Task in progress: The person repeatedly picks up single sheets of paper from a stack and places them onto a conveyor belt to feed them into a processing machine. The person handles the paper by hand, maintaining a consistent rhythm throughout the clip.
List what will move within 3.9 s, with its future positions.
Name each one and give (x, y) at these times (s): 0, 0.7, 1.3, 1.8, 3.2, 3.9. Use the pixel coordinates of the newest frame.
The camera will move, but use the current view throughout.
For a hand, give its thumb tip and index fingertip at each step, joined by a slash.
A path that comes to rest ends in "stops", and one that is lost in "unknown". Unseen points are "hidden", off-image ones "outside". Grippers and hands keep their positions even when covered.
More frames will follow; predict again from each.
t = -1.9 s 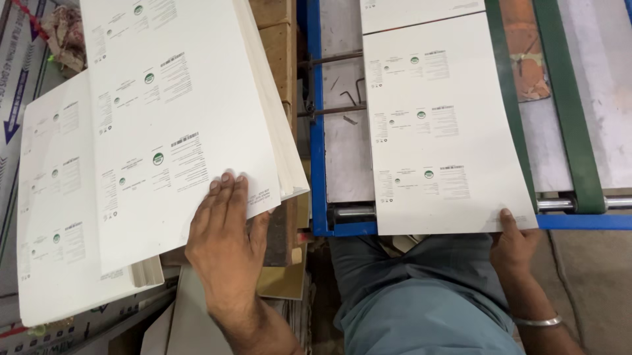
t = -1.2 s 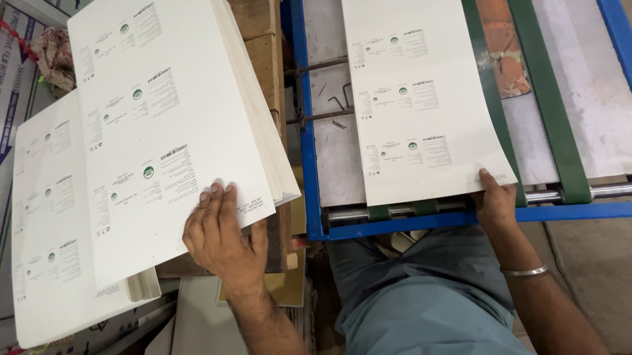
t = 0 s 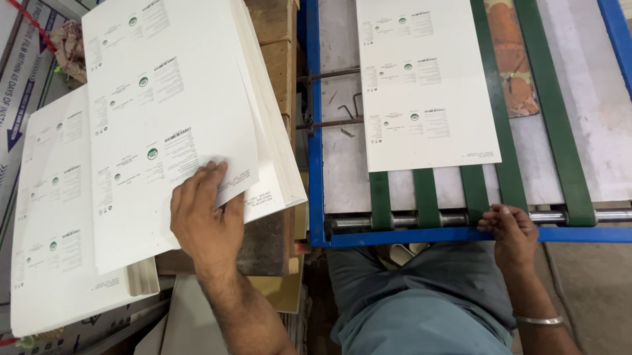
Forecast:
white printed paper sheet: (163, 93) (164, 92) (164, 91) (165, 91) (325, 91) (441, 125)
white printed paper sheet: hidden hidden hidden hidden (164, 102) (179, 105)
left hand: (238, 191)/(221, 166) (241, 191)/(223, 166) (239, 191)/(222, 166) (241, 188)/(221, 164) (339, 250)/(304, 209) (255, 213)/(243, 196)
right hand: (504, 198)/(493, 198) (499, 203)/(489, 206) (497, 204)/(489, 207) (497, 204)/(487, 207) (456, 161)/(451, 147) (503, 202)/(505, 191)

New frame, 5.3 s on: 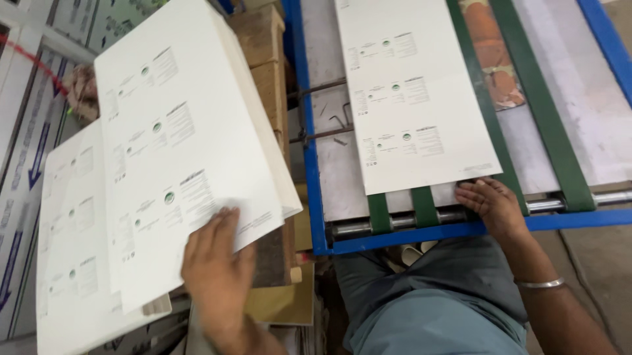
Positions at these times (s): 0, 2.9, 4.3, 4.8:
white printed paper sheet: (176, 132) (163, 125) (421, 143) (415, 129)
left hand: (246, 241)/(229, 214) (242, 201)/(225, 184) (266, 225)/(241, 203) (265, 225)/(242, 207)

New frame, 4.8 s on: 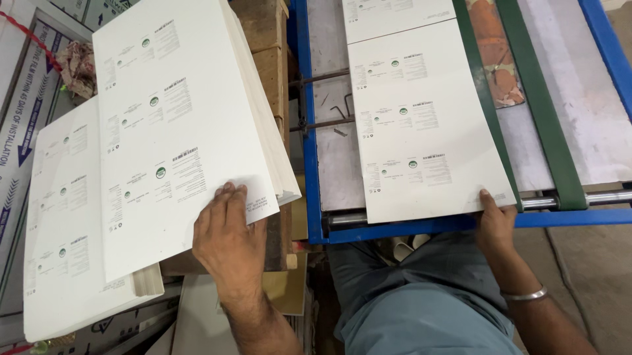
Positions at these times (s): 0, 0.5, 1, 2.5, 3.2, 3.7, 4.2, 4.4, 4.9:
white printed paper sheet: (421, 115) (400, 103) outside stops
white printed paper sheet: (175, 108) (172, 110) (177, 107) (166, 94) stops
left hand: (263, 210)/(241, 189) (264, 211)/(243, 190) (232, 222)/(219, 190) (220, 184)/(207, 158) (220, 182)/(209, 158) stops
right hand: (482, 182)/(483, 179) (473, 164)/(466, 161) (504, 188)/(516, 174) (489, 187)/(514, 170) (489, 186)/(516, 167) (422, 146)/(443, 99) (411, 176)/(409, 175) (410, 177)/(408, 177) unknown

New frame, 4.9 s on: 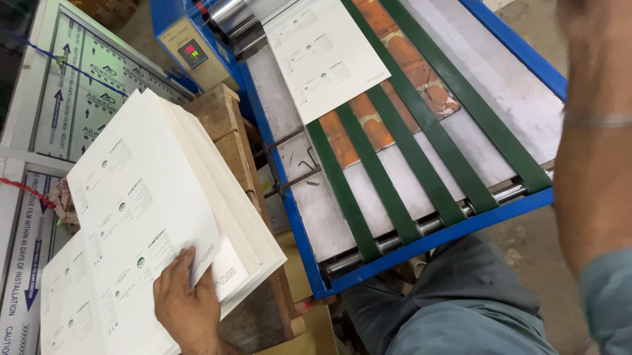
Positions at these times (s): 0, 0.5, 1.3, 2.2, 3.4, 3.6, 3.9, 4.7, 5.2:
white printed paper sheet: (139, 207) (141, 207) (337, 112) (355, 114) (336, 49) stops
left hand: (208, 267)/(192, 250) (201, 268)/(188, 251) (302, 277)/(260, 251) (242, 303)/(218, 277) (231, 292)/(211, 278) (232, 292)/(212, 277) (232, 291)/(210, 277) (230, 292)/(208, 275) (206, 302)/(197, 276)

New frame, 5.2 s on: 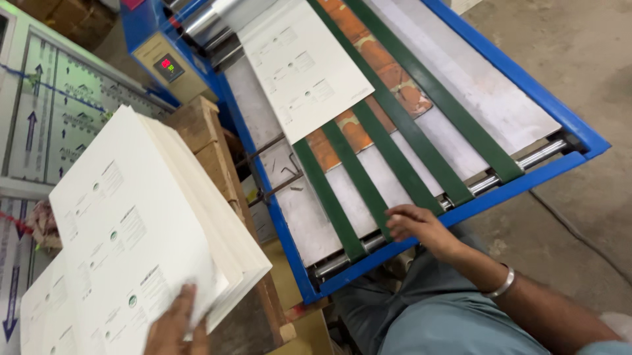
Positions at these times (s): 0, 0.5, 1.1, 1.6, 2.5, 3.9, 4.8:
white printed paper sheet: (132, 237) (222, 200) (362, 143) (354, 151) (307, 55) stops
white printed paper sheet: hidden (114, 242) (114, 242) (126, 232) stops
left hand: (193, 316)/(182, 290) (384, 300)/(350, 262) (286, 294)/(255, 272) (237, 286)/(198, 274) (195, 298)/(178, 289) stops
right hand: (393, 216)/(384, 211) (359, 198)/(350, 197) (439, 178)/(441, 168) (438, 189)/(436, 179) (466, 150)/(461, 130) (356, 220)/(341, 132) (334, 195)/(330, 132)

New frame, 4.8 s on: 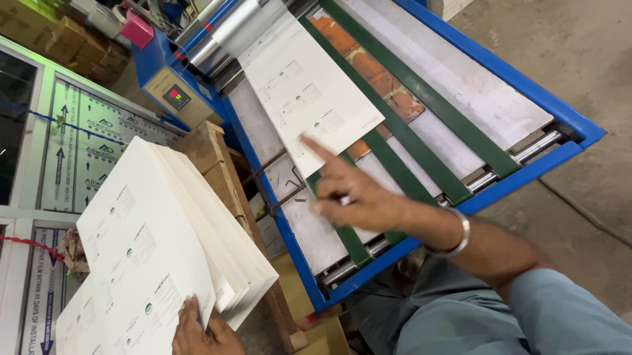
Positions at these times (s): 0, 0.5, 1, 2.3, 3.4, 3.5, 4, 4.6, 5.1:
white printed paper sheet: (145, 253) (147, 252) (146, 254) (331, 152) (318, 132) (295, 124) stops
left hand: (210, 309)/(191, 302) (208, 297)/(194, 284) (206, 306)/(190, 290) (238, 317)/(205, 306) (230, 321)/(210, 314) (228, 324)/(210, 315) (224, 321)/(209, 310) (234, 320)/(213, 310) (237, 324)/(213, 312)

